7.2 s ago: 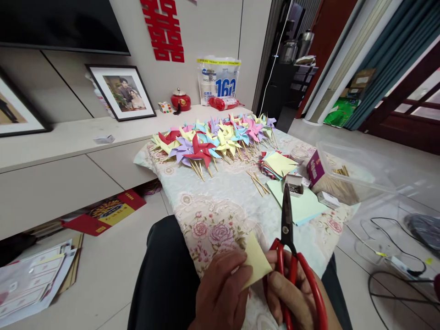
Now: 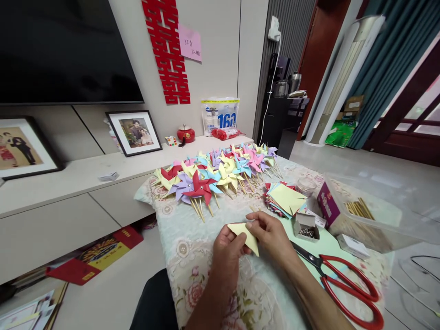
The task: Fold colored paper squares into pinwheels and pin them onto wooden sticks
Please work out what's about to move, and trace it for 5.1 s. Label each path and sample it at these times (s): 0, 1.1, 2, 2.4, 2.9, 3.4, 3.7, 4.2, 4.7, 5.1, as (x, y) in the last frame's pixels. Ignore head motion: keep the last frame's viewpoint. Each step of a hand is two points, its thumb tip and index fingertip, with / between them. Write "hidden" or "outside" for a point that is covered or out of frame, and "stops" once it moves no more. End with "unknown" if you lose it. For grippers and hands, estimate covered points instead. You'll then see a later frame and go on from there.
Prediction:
yellow paper square: (246, 235) (248, 239) (248, 229) (247, 235) (250, 235) (252, 238) (252, 240) stops
left hand: (249, 232)/(244, 228) (248, 236)/(241, 231) (242, 230)/(239, 230) (243, 230)/(241, 238) (246, 232)/(244, 240) (247, 233)/(245, 241) stops
right hand: (246, 223)/(246, 221) (250, 222)/(244, 224) (251, 222)/(250, 235) (253, 224)/(251, 237) (259, 219)/(251, 224) (258, 224)/(251, 224) (257, 226)/(251, 225) (259, 226)/(251, 224) (261, 228)/(249, 224) (261, 229)/(248, 225)

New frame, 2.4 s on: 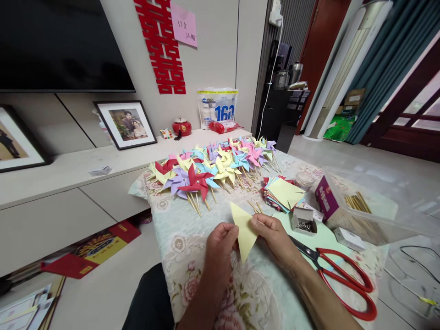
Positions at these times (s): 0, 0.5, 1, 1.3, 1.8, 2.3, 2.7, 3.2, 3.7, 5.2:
yellow paper square: (244, 230) (248, 231) (249, 234) (250, 235) (250, 237) (250, 237) (250, 238) (252, 241) (256, 236) (253, 238)
left hand: (241, 225)/(239, 233) (243, 228)/(242, 235) (244, 229)/(242, 236) (245, 229)/(243, 237) (244, 230)/(243, 237) (243, 231)/(243, 239) (244, 231)/(242, 239) (247, 232)/(243, 240) (249, 232)/(253, 231) (256, 243)/(256, 230)
right hand: (250, 219)/(248, 232) (257, 214)/(248, 219) (256, 219)/(248, 219) (255, 221)/(249, 220) (258, 221)/(249, 220) (259, 223)/(246, 219) (260, 225)/(246, 220) (253, 238)/(246, 219) (253, 226)/(249, 214) (257, 222)/(255, 202)

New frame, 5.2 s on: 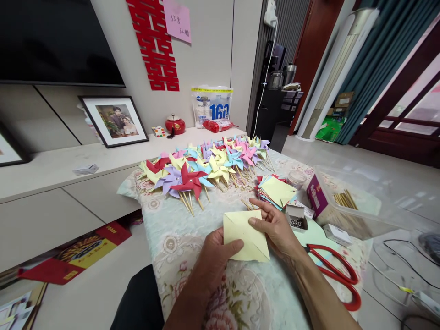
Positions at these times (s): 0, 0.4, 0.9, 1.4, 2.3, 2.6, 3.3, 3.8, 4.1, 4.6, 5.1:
yellow paper square: (245, 236) (243, 238) (236, 232) (238, 230) (236, 227) (236, 228) (237, 228) (244, 229) (248, 242) (249, 240) (237, 212)
left hand: (249, 241)/(249, 228) (248, 236)/(249, 226) (239, 227)/(238, 217) (241, 228)/(241, 215) (241, 226)/(240, 218) (242, 226)/(239, 213) (240, 226)/(239, 214) (229, 217)/(239, 223) (244, 230)/(246, 230) (251, 235)/(253, 227) (244, 213)/(241, 206)
right hand: (250, 220)/(249, 200) (247, 223)/(246, 202) (250, 214)/(246, 208) (248, 218)/(247, 208) (248, 215)/(248, 205) (247, 218)/(247, 205) (247, 218)/(248, 205) (252, 215)/(253, 201) (252, 223)/(249, 205) (254, 217)/(254, 198) (247, 223)/(244, 221)

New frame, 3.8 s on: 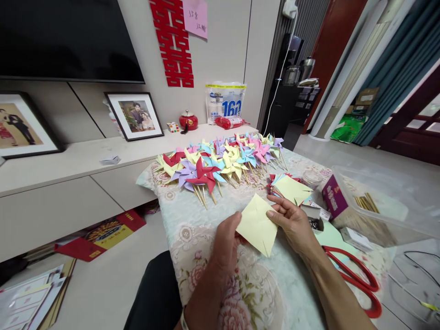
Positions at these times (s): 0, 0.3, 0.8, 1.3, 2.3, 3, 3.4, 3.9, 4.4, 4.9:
yellow paper square: (258, 225) (262, 237) (263, 235) (251, 207) (246, 207) (248, 204) (249, 208) stops
left hand: (244, 211)/(253, 218) (259, 225)/(259, 225) (266, 231)/(267, 223) (259, 209)/(254, 202) (251, 207)/(249, 201) (252, 209)/(249, 213) (252, 212)/(247, 223) (253, 214)/(247, 229) (256, 217)/(257, 222) (252, 217)/(249, 229)
right hand: (267, 211)/(267, 198) (267, 219)/(263, 202) (269, 213)/(269, 195) (262, 218)/(259, 216) (254, 225)/(247, 224) (253, 221)/(251, 227) (255, 218)/(256, 225) (256, 219)/(260, 226) stops

